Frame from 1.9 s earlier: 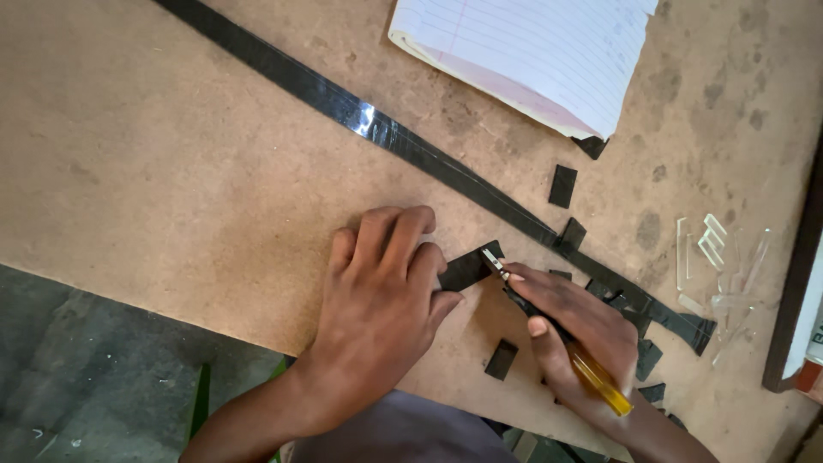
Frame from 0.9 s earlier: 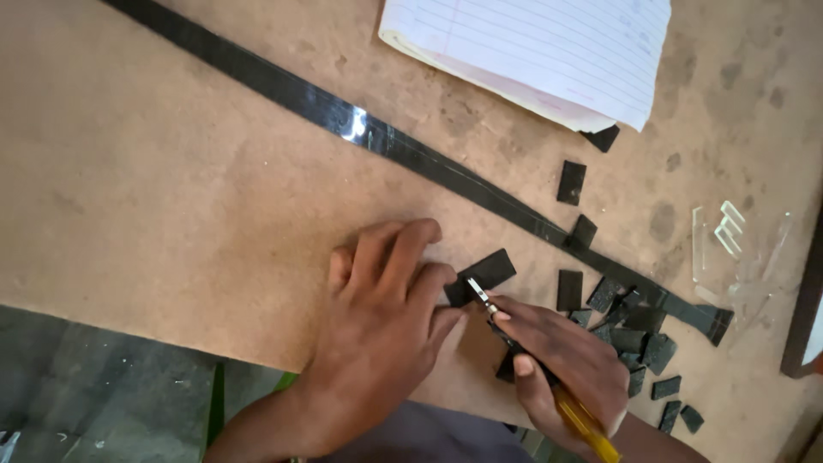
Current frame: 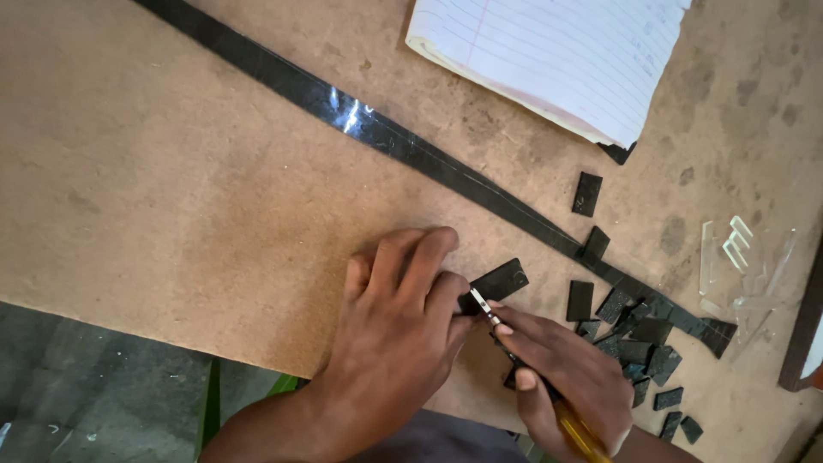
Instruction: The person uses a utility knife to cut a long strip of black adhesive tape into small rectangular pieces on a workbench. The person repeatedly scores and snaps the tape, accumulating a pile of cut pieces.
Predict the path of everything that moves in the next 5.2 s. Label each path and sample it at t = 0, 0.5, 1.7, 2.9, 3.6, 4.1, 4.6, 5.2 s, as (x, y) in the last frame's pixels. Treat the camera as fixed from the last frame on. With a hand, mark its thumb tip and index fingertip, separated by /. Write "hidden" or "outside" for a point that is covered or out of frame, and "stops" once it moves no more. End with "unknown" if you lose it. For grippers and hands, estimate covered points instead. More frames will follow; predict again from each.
yellow-handled cutter: (540, 379) (538, 379) (760, 387) (795, 319) (763, 315) (756, 313) (784, 310) (757, 312)
black rectangular piece: (492, 286) (494, 284) (616, 337) (686, 313) (679, 295) (680, 304) (675, 295) (676, 297)
left hand: (467, 327)/(459, 286) (466, 324)/(461, 286) (603, 352)/(616, 315) (689, 324)/(680, 301) (683, 307)/(672, 284) (683, 317)/(675, 292) (682, 311)/(673, 286) (675, 295)/(674, 282)
right hand: (519, 352)/(507, 325) (514, 348)/(501, 323) (765, 386)/(749, 364) outside/(771, 293) (810, 322)/(748, 294) (813, 313)/(747, 294) outside/(779, 291) (820, 313)/(754, 298)

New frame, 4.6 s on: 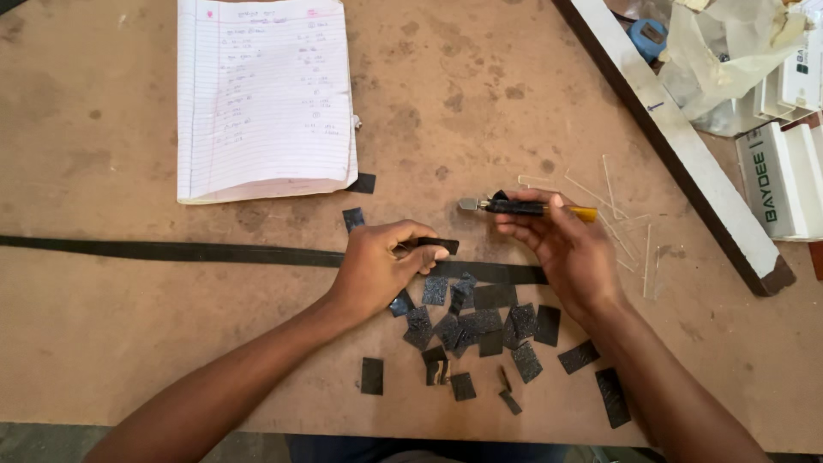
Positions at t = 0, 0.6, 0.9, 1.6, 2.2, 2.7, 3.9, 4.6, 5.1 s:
yellow-handled cutter: (527, 208) (515, 221) (513, 224) (517, 214) (505, 237) (520, 225) (517, 254) (534, 226) (536, 229)
black rectangular piece: (436, 246) (440, 247) (439, 249) (433, 248) (437, 255) (442, 279) (423, 276) (433, 268) (440, 263)
left hand: (442, 253)/(439, 241) (432, 246)/(433, 238) (431, 248)/(434, 242) (425, 247)/(430, 240) (435, 251)/(428, 247) (444, 275)/(433, 272) (442, 272)/(435, 270) (456, 290)/(445, 260) (449, 293)/(450, 295)
right hand: (557, 195)/(517, 198) (551, 194)/(508, 214) (549, 195)/(503, 216) (552, 201)/(509, 209) (547, 209)/(499, 224) (558, 200)/(509, 223) (548, 210)/(505, 244) (571, 201)/(526, 219) (574, 205)/(532, 226)

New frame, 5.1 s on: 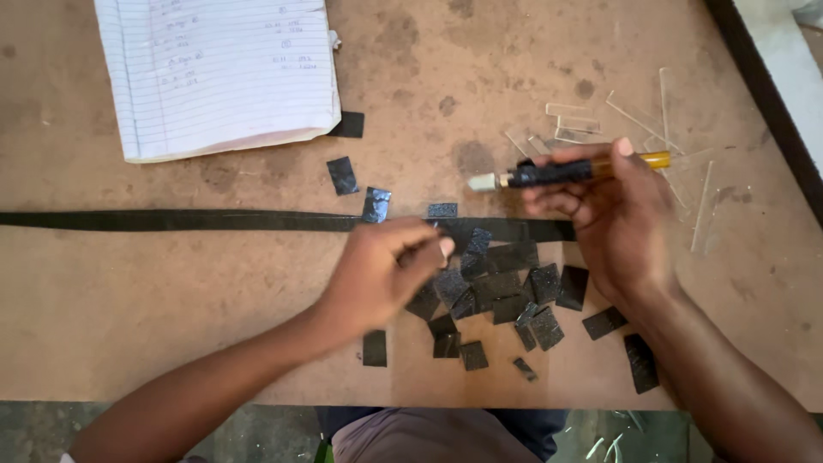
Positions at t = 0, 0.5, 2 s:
yellow-handled cutter: (568, 171) (572, 208) (566, 177)
left hand: (450, 253)/(453, 252) (440, 227)/(456, 240) (442, 234)/(432, 232)
right hand: (627, 139)/(563, 166) (615, 155)/(569, 192) (608, 137)/(564, 168)

